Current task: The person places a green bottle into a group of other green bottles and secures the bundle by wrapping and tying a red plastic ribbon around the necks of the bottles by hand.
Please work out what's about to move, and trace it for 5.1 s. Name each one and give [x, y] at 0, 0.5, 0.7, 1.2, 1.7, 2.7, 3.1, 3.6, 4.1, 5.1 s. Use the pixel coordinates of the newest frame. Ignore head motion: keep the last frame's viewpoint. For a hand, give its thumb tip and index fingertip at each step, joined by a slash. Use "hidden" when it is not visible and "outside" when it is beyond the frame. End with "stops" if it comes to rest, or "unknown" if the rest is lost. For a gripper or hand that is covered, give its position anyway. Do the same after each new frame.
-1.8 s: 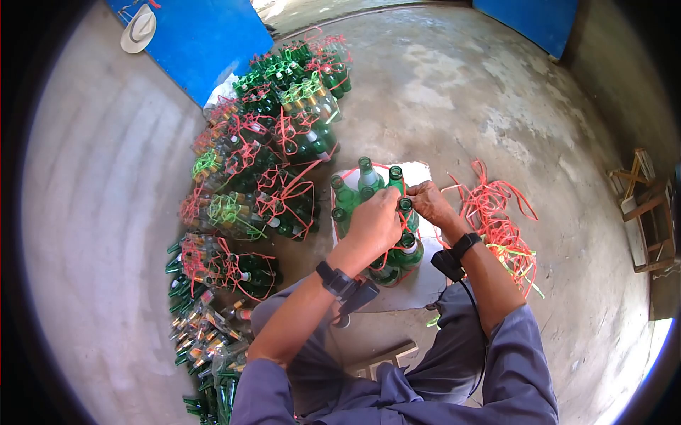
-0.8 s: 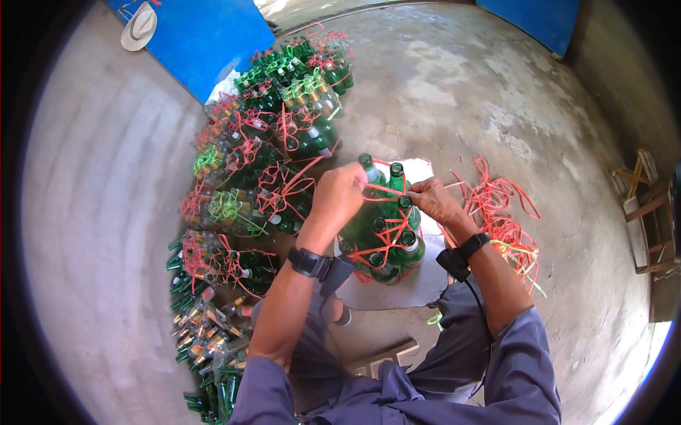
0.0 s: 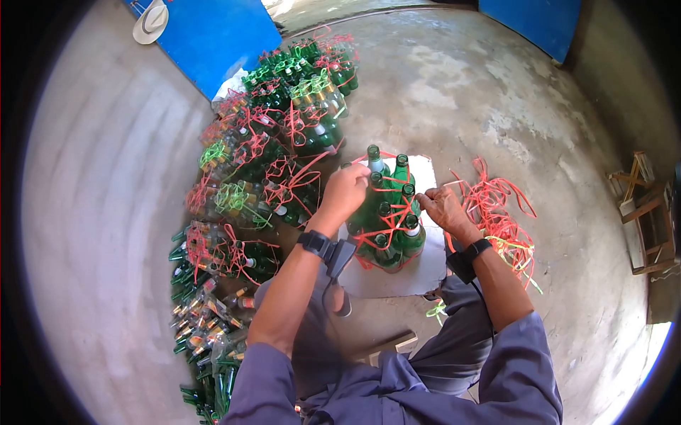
bundle of green glass bottles: [383, 210] [381, 215] [383, 214] [383, 211] [381, 198] [381, 192] [380, 193] [380, 193] [381, 191] [383, 188]
red plastic ribbon: [404, 195] [407, 207] [408, 206] [409, 206] [402, 207] [396, 203] [394, 204] [399, 203] [401, 206] [393, 208]
left hand: [364, 180]/[369, 173] [355, 268]/[346, 256] [368, 263]/[356, 252] [366, 252]/[355, 232] [336, 215]/[331, 209] [343, 214]/[336, 196] [359, 229]/[336, 201] [368, 224]/[333, 201] [366, 222]/[333, 198] [364, 233]/[361, 229]
right hand: [419, 195]/[426, 206] [417, 197]/[424, 209] [418, 197]/[422, 209] [418, 198]/[421, 212] [412, 216]/[415, 224] [396, 218]/[401, 229] [391, 221]/[399, 231] [403, 225]/[410, 234] [408, 225]/[413, 237] [395, 229]/[401, 240]

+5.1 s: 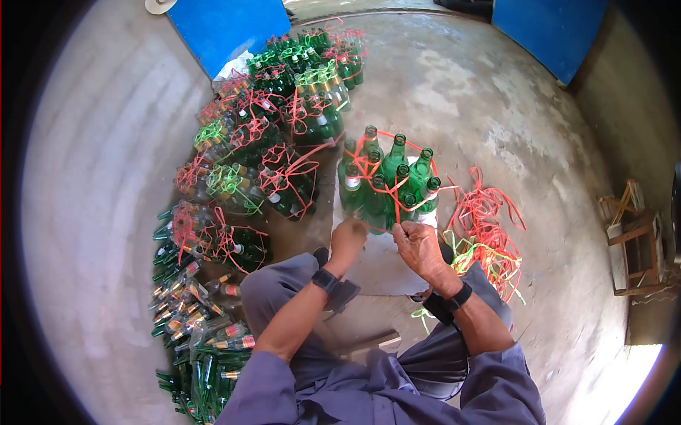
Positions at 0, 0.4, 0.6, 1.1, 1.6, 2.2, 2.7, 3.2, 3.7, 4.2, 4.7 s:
red plastic ribbon: [397, 206] [396, 207] [394, 206] [389, 203] [386, 204] [386, 202] [387, 201] [384, 212] [383, 216] [400, 187] [413, 197]
left hand: [361, 229]/[358, 224] [355, 217]/[344, 205] [358, 213]/[348, 203] [353, 197]/[348, 188] [379, 221]/[361, 199] [370, 189]/[371, 165] [384, 179]/[402, 163] [396, 187]/[403, 164] [399, 184]/[399, 168] [391, 179]/[398, 167] [397, 190]/[397, 169]
right hand: [397, 227]/[402, 238] [393, 228]/[399, 240] [391, 230]/[396, 239] [384, 228]/[391, 240] [377, 227]/[388, 239] [383, 228]/[390, 237] [387, 221]/[392, 234] [377, 233]/[383, 242] [375, 245]/[380, 249] [414, 183]/[407, 192] [433, 190]/[425, 198]

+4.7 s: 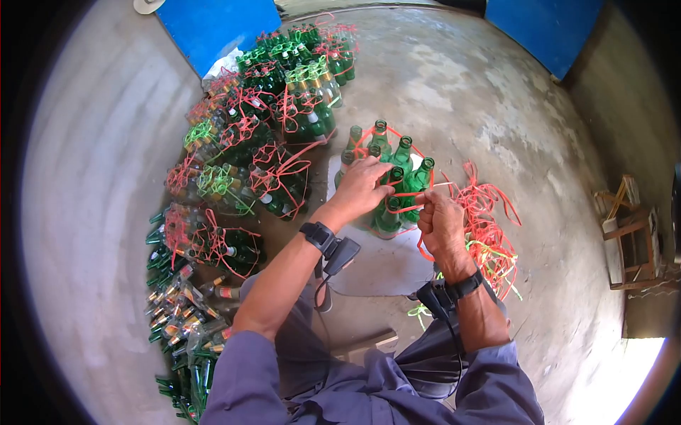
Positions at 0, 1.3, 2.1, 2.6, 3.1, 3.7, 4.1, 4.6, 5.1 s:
bundle of green glass bottles: [383, 182] [392, 181] [394, 181] [395, 179] [394, 177] [397, 183] [393, 184] stops
red plastic ribbon: [409, 198] [411, 205] [409, 205] [400, 196] [401, 194] [413, 209] [422, 205] [423, 207] [420, 199]
left hand: [391, 191]/[392, 168] [403, 201]/[419, 182] [403, 195]/[411, 187] [390, 166]/[396, 165] [397, 159]/[401, 161] [405, 215]/[415, 174] [403, 212]/[415, 179] stops
right hand: [429, 191]/[421, 199] [401, 205]/[397, 215] [403, 206]/[401, 225] [401, 213]/[400, 227] [403, 207]/[398, 223] [418, 217]/[417, 232] [434, 217]/[432, 228] [435, 219]/[433, 230] [430, 189]/[439, 196]

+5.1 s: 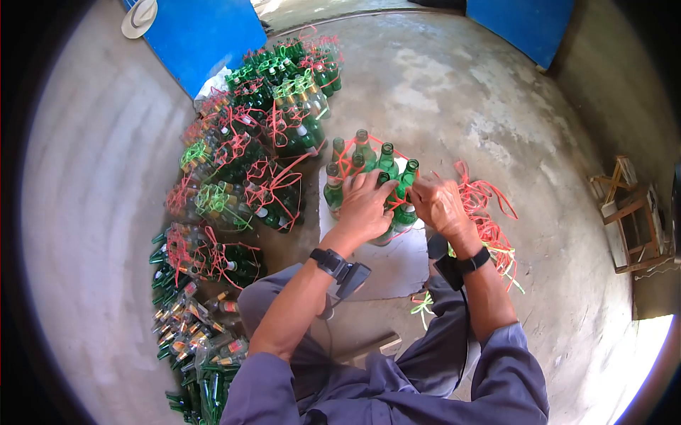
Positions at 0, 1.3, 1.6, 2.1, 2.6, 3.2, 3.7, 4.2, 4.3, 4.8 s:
left hand: [389, 213]/[397, 184] [391, 232]/[343, 207] [389, 237]/[344, 214] [382, 238]/[343, 218] [364, 230]/[353, 208] [333, 196]/[338, 188] [337, 191]/[341, 188] [373, 232]/[354, 206] [370, 233]/[352, 215] [381, 255]/[381, 248]
right hand: [411, 190]/[421, 196] [414, 188]/[418, 197] [415, 190]/[419, 201] [414, 189]/[414, 199] [413, 189]/[411, 201] [411, 191]/[412, 203] [405, 198]/[402, 204] stops

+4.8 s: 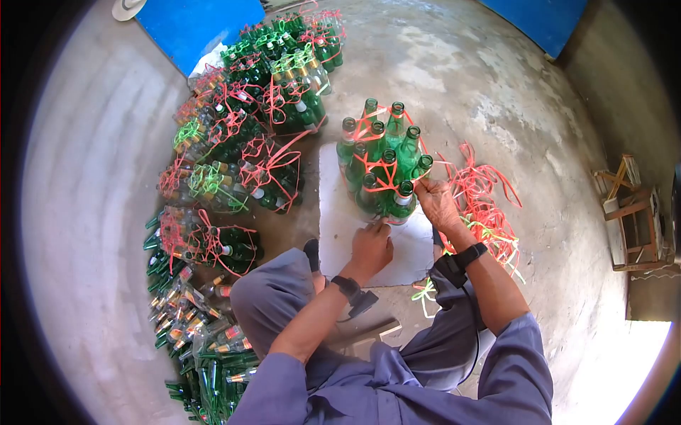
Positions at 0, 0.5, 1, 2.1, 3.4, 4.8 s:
bundle of green glass bottles: [382, 165] [382, 166] [365, 177] [368, 173] stops
red plastic ribbon: [409, 184] [408, 185] [372, 206] [375, 206] [369, 204] [365, 194]
left hand: [385, 242]/[386, 234] [393, 239]/[387, 234] [340, 241]/[345, 232] [370, 221]/[378, 198] [355, 196]/[355, 188] [358, 154]/[360, 156]
right hand: [414, 184]/[415, 194] [413, 185]/[413, 195] [372, 211]/[371, 217] [368, 211]/[369, 216] [370, 209]/[376, 229] [373, 206]/[368, 221]

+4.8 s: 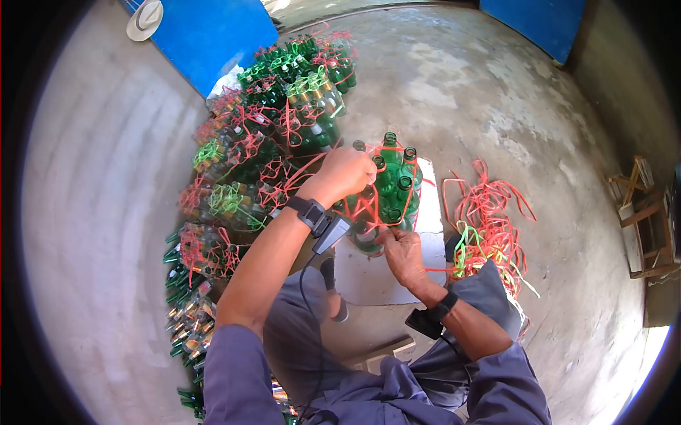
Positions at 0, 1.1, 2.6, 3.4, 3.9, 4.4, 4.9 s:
red plastic ribbon: [375, 216] [395, 229] [389, 215] [404, 204] [403, 204] [401, 200] [392, 189]
left hand: [367, 178]/[369, 179] [374, 234]/[385, 201] [370, 234]/[373, 202] [374, 218]/[376, 195] [385, 207]/[400, 181] [384, 194]/[396, 176] [370, 160]/[375, 157]
right hand: [381, 227]/[377, 242] [404, 240]/[401, 254] [401, 197]/[410, 199] [403, 204]/[402, 209] [398, 204]/[407, 210] [402, 206]/[411, 217] [408, 205]/[411, 214]

